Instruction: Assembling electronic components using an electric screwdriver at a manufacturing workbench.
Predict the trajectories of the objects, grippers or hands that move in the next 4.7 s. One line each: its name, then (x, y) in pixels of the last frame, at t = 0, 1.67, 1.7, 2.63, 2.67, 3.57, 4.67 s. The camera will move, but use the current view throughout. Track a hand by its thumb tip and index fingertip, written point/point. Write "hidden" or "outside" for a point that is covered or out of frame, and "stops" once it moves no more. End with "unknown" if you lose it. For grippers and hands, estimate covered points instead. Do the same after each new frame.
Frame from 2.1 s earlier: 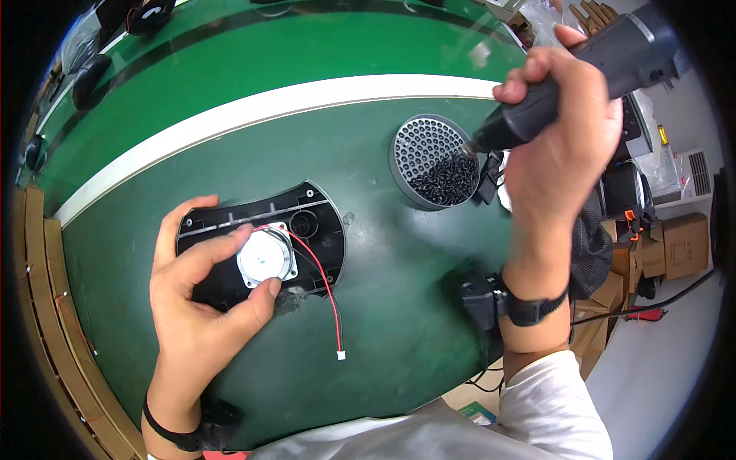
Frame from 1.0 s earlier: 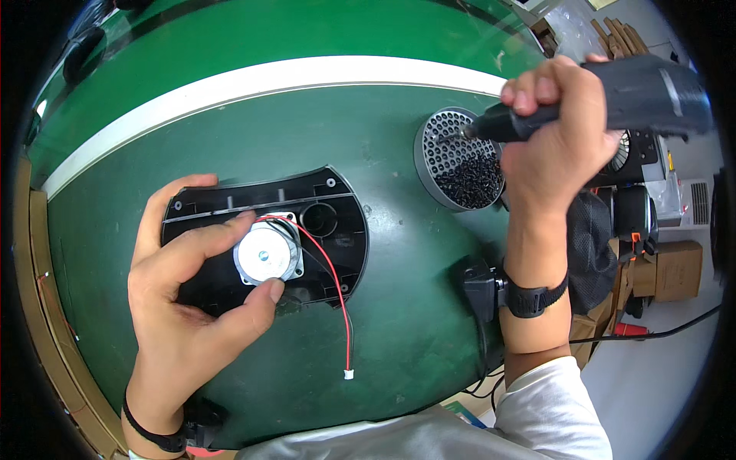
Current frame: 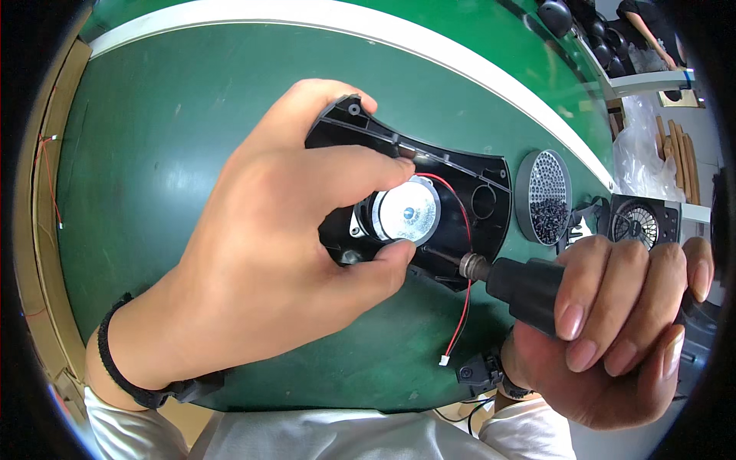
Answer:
electric screwdriver: (598, 313) (614, 367) (635, 360) (678, 242) (677, 240) (666, 217) (582, 379)
black housing with wired speaker: (408, 201) (401, 269) (431, 271) (552, 270) (547, 272) (542, 288) (390, 313)
left hand: (371, 246)/(396, 176) (372, 248)/(395, 172) (375, 248)/(401, 171) (355, 311)/(370, 212) (355, 326)/(374, 222) (335, 315)/(385, 232) (343, 315)/(412, 245)
right hand: (674, 337)/(678, 287) (618, 392)/(676, 299) (652, 391)/(694, 306) (659, 205)/(672, 189) (656, 200)/(670, 185) (646, 177)/(657, 173) (615, 423)/(664, 342)

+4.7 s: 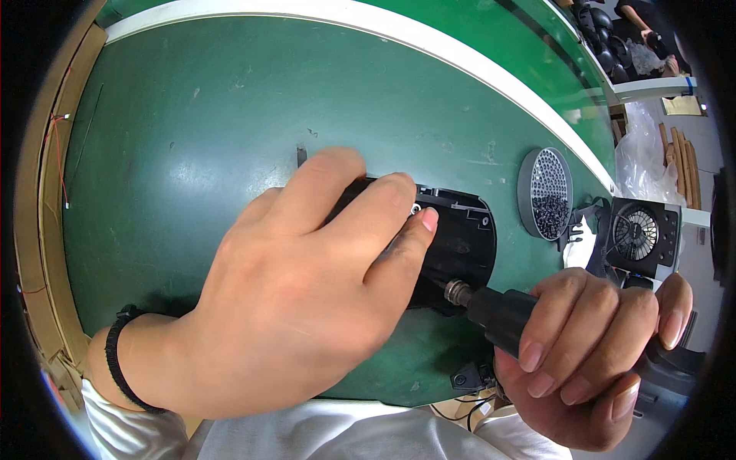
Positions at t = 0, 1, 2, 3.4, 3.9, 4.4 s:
electric screwdriver: (587, 351) (614, 333) (669, 276) stops
black housing with wired speaker: (408, 244) outside hidden hidden hidden hidden
left hand: (348, 300)/(418, 227) (367, 294)/(423, 231) (311, 122)/(298, 7) (250, 79)/(265, 51) (247, 60)/(269, 42) outside
right hand: (624, 394)/(665, 315) (591, 415)/(635, 324) (404, 172)/(427, 113) outside (385, 113)/(388, 108) (362, 133)/(370, 125)

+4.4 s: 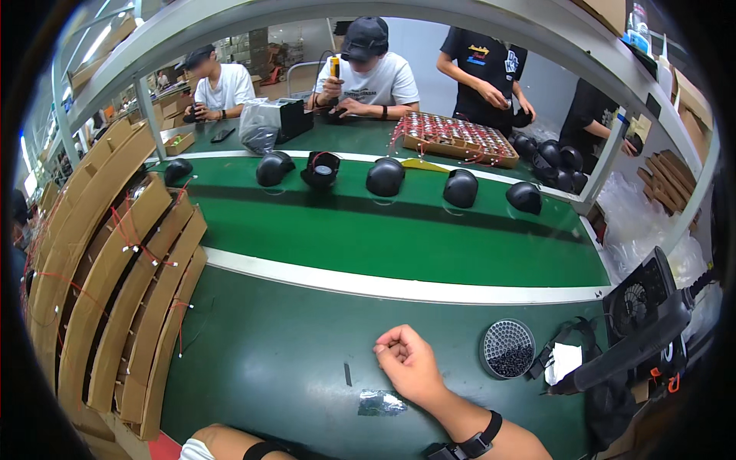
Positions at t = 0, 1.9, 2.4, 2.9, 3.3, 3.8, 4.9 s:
black housing with wired speaker: hidden hidden (524, 178) (524, 178) (524, 178) (524, 178) (505, 174)
right hand: (377, 347)/(382, 341) (374, 349)/(378, 346) (371, 348)/(374, 343) (372, 349)/(376, 345) (375, 246)/(380, 242) (493, 188)/(503, 189) (503, 179)/(514, 171)

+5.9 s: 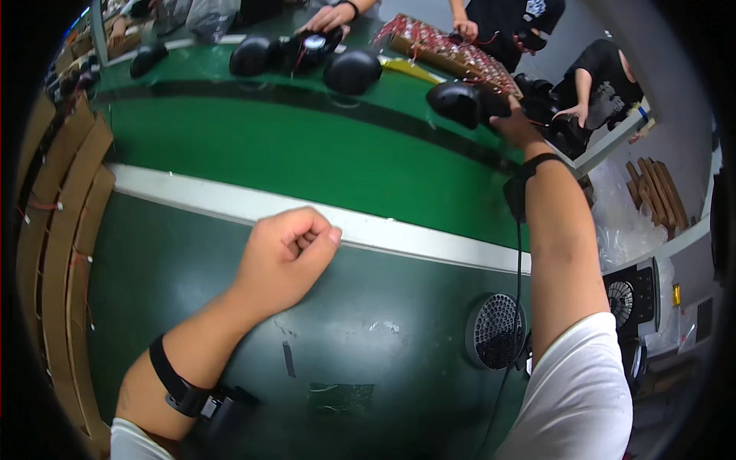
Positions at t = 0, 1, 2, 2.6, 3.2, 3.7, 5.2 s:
electric screwdriver: (669, 377) (669, 377) (669, 377) (669, 377) (669, 377) (669, 377) (653, 312)
black housing with wired speaker: (495, 107) (521, 144) (336, 427) (349, 424) (351, 417) (350, 416) (388, 408)
left hand: (333, 236)/(331, 247) (334, 232)/(328, 244) (335, 427)/(328, 380) (335, 444)/(332, 402) (322, 441)/(351, 412) (324, 441)/(351, 413) (324, 416)/(344, 390)
right hand: (487, 120)/(507, 95) (510, 163)/(532, 151) outside/(418, 430) (388, 423)/(357, 395) (378, 422)/(354, 387) (378, 421)/(352, 387) (624, 305)/(642, 282)

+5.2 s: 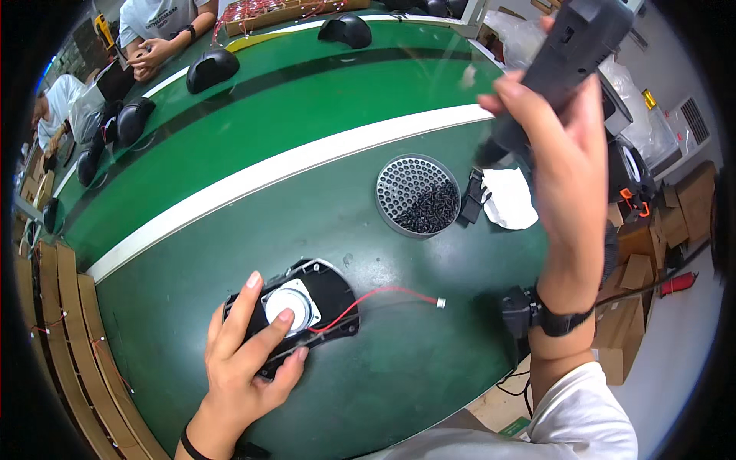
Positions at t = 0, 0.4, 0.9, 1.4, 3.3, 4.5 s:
electric screwdriver: (558, 69) (495, 90) (478, 93) (481, 94) (311, 306) (519, 99)
black housing with wired speaker: (290, 313) (297, 306) (297, 307) (303, 304) (311, 299) (299, 303)
left hand: (294, 354)/(284, 319) (296, 349)/(290, 309) (296, 350)/(292, 307) (300, 346)/(296, 305) (316, 356)/(306, 309) (302, 352)/(302, 317)
right hand: (513, 87)/(532, 56) (433, 84)/(444, 69) (428, 89)/(439, 75) (431, 86)/(437, 71) (356, 307)/(383, 197) (482, 81)/(486, 65)

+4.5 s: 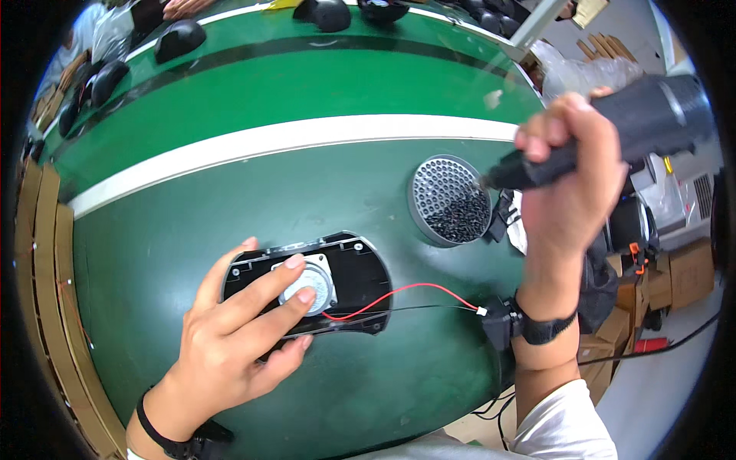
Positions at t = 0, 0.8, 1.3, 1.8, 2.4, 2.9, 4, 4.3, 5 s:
electric screwdriver: (598, 132) (559, 113) (564, 115) (605, 268) (489, 313) (469, 326) (666, 202) stops
black housing with wired speaker: (306, 285) (292, 305) (308, 307) (320, 302) (322, 300) (321, 299) (316, 303) (315, 311) (304, 250)
left hand: (297, 341)/(309, 302) (278, 371)/(277, 330) (310, 383)/(305, 323) (303, 367)/(325, 314) (300, 357)/(317, 307) (303, 358)/(319, 308) (309, 367)/(322, 314) (248, 346)/(295, 319) (175, 193)/(179, 177)
right hand: (572, 104)/(572, 91) (504, 103)/(516, 102) (513, 104)/(526, 95) (661, 332)/(675, 230) (521, 339)/(544, 242) (451, 368)/(487, 254) unknown

